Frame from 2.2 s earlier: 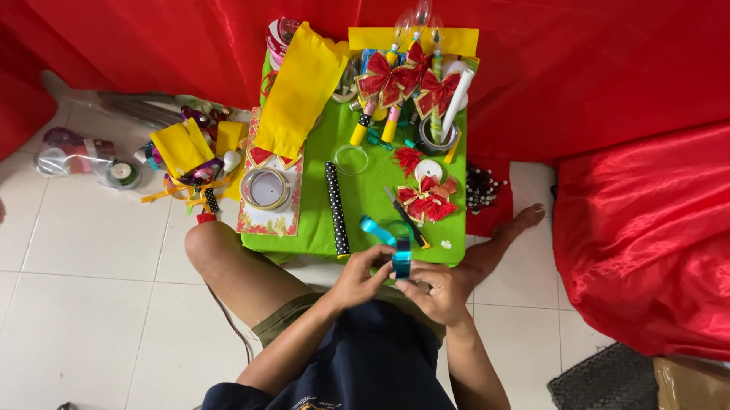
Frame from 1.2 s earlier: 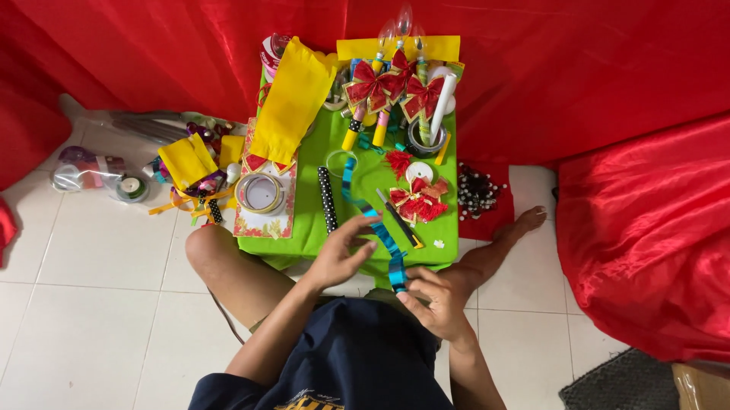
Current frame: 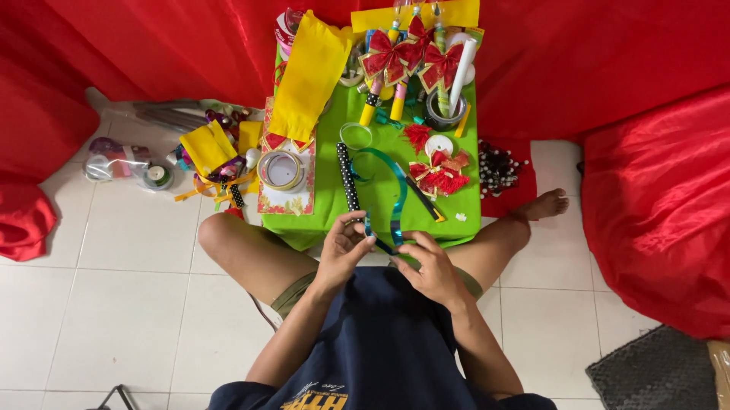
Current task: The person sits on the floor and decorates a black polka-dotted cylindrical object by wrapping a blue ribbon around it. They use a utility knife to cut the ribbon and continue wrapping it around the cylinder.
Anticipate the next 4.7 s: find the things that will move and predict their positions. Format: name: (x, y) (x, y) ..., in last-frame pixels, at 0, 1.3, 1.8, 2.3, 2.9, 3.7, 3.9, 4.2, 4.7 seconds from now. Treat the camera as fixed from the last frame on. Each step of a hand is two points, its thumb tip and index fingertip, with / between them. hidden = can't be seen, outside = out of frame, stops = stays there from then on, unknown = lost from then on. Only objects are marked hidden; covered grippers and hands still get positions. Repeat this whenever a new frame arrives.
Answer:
shiny blue ribbon: (400, 199) (412, 190) (395, 168) (401, 179) (412, 182) (421, 182) (417, 184) (415, 181) (412, 199)
left hand: (374, 240)/(365, 212) (364, 246)/(368, 224) (382, 214)/(386, 218) (383, 218)/(379, 236) (380, 222)/(392, 235) (374, 224)/(389, 223) (378, 225)/(389, 228) (377, 223)/(382, 230) (383, 236)/(383, 237)
right hand: (393, 259)/(398, 255) (415, 229)/(420, 230) (403, 201)/(408, 184) (393, 218)/(392, 222) (413, 210)/(411, 215) (423, 208)/(420, 207) (408, 215)/(401, 213) (409, 220)/(404, 220) (410, 218)/(405, 219)

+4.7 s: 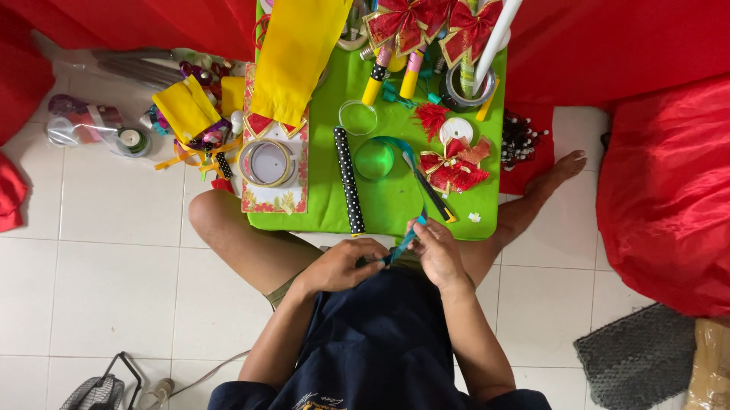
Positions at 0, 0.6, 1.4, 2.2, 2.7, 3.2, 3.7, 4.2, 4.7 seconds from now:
shiny blue ribbon: (421, 211) (427, 210) (425, 203) (430, 216) (395, 208) (376, 209) (367, 215) stops
black polka-dotted cylinder: (348, 181) (348, 181) (348, 181) (372, 179) (357, 264) (350, 267) (347, 242) stops
left hand: (385, 264)/(385, 263) (382, 272)/(386, 253) (388, 268)/(391, 262) (371, 164)/(353, 133) (366, 239)/(380, 219) (363, 231)/(371, 216) (365, 225)/(373, 222) (365, 224)/(373, 229) (363, 224)/(371, 239)
right hand: (416, 226)/(410, 225) (412, 230)/(406, 230) (394, 271)/(392, 251) (455, 235)/(459, 225) (408, 223)/(408, 210) (386, 218)/(391, 209) (377, 224)/(383, 219) stops

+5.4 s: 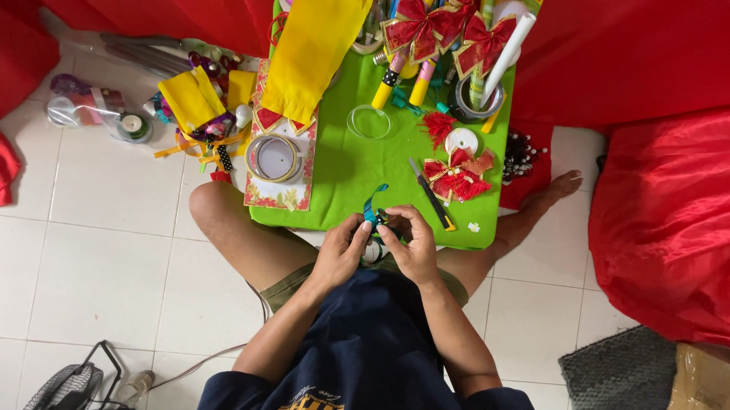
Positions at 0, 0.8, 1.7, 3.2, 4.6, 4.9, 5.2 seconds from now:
shiny blue ribbon: (372, 216) (377, 223) (375, 219) (392, 222) (391, 234) (390, 228) (391, 223)
black polka-dotted cylinder: (357, 236) (353, 262) (357, 237) (370, 246) (361, 262) (368, 245) (373, 243)
left hand: (367, 222)/(374, 237) (361, 219)/(376, 232) (371, 225)/(373, 239) (390, 251)/(378, 231) (388, 242)/(381, 227) (389, 238)/(378, 218) (388, 232)/(396, 213)
right hand: (380, 226)/(386, 211) (389, 231)/(395, 222) (383, 226)/(382, 223) (397, 240)/(399, 216) (396, 236)/(395, 213) (394, 231)/(394, 211) (395, 224)/(395, 207)

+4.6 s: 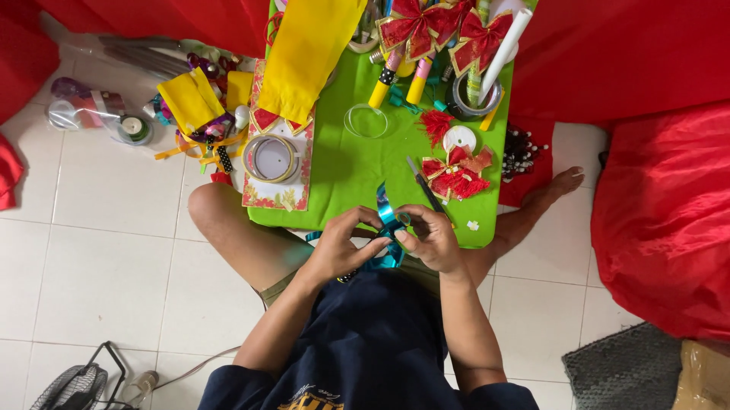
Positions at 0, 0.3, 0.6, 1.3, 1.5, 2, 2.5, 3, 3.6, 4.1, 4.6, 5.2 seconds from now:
shiny blue ribbon: (390, 233) (389, 227) (390, 222) (378, 227) (376, 222) (393, 224) (375, 211) (363, 211) (341, 187) (342, 187) (353, 190) (369, 201)
black polka-dotted cylinder: (359, 262) (366, 244) (371, 242) (357, 241) (346, 227) (334, 227) (340, 230) (346, 228) (352, 222) (362, 218) (372, 211) (402, 215)
left hand: (387, 241)/(380, 226) (388, 237)/(377, 217) (387, 231)/(394, 212) (368, 212)/(369, 184) (357, 204)/(356, 177) (332, 187)/(331, 163) (323, 185)/(325, 161) (327, 187)/(327, 163) (327, 183)/(321, 162) (330, 184)/(316, 168) (333, 186)/(322, 174) (337, 198)/(337, 194)
right hand: (395, 235)/(394, 212) (393, 230)/(393, 209) (394, 223)/(394, 206) (382, 224)/(391, 192) (376, 238)/(376, 218) (407, 250)/(406, 216) (390, 227)/(392, 217) (369, 221)/(369, 212) (333, 264)/(348, 220) (367, 250)/(361, 220) (397, 235)/(382, 211) (432, 229)/(419, 208)

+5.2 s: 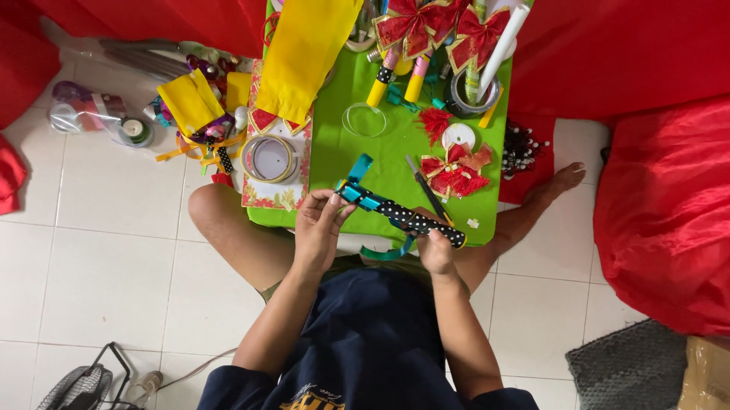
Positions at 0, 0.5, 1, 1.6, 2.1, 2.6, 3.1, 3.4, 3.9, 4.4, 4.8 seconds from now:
shiny blue ribbon: (367, 202) (377, 224) (379, 230) (388, 231) (375, 227) (376, 225) (379, 226) (379, 226) (380, 222) stops
black polka-dotted cylinder: (400, 215) (414, 229) (415, 231) (417, 231) (416, 213) (420, 216) (430, 223) (432, 225) (429, 223) (419, 213) (416, 205)
left hand: (335, 198)/(335, 195) (357, 230)/(347, 202) (358, 235)/(358, 216) (359, 235)/(358, 219) (351, 229)/(345, 212) (355, 231)/(349, 216) (365, 237)/(359, 221) (372, 238)/(365, 224) (369, 239)/(361, 224) (369, 239)/(361, 225) (364, 236)/(354, 220)
right hand: (430, 229)/(418, 208) (450, 237)/(427, 216) (451, 238)/(427, 217) (414, 247)/(423, 219) (379, 251)/(380, 244) (367, 244)/(371, 237) (382, 238)/(361, 240) (387, 230)/(368, 225) (388, 232)/(373, 217) (396, 226)/(372, 204) (388, 233)/(363, 215)

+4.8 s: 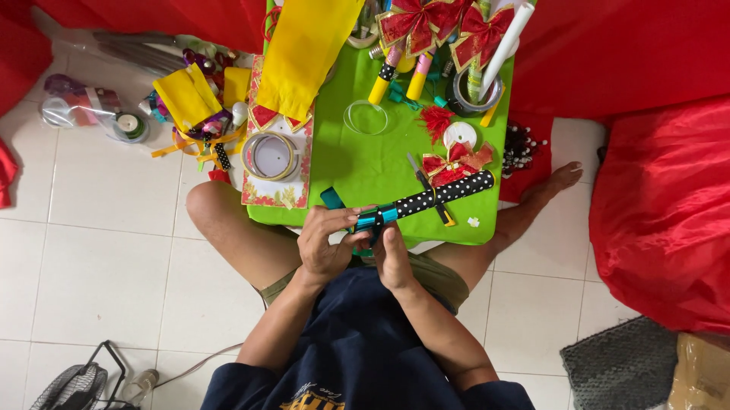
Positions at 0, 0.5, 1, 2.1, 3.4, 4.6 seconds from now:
shiny blue ribbon: (379, 218) (376, 215) (381, 217) (389, 232) (382, 213) (385, 205)
black polka-dotted cylinder: (420, 202) (420, 199) (417, 199) (403, 235) (385, 187) (386, 202)
left hand: (368, 233)/(358, 217) (366, 230)/(356, 216) (360, 227)/(352, 213) (364, 232)/(365, 219) (324, 201)/(316, 190) (317, 213)/(310, 200)
right hand: (391, 230)/(365, 212) (378, 226)/(361, 223) (386, 235)/(387, 221) (404, 231)/(406, 226) (400, 253)/(386, 252) (400, 248)/(399, 246)

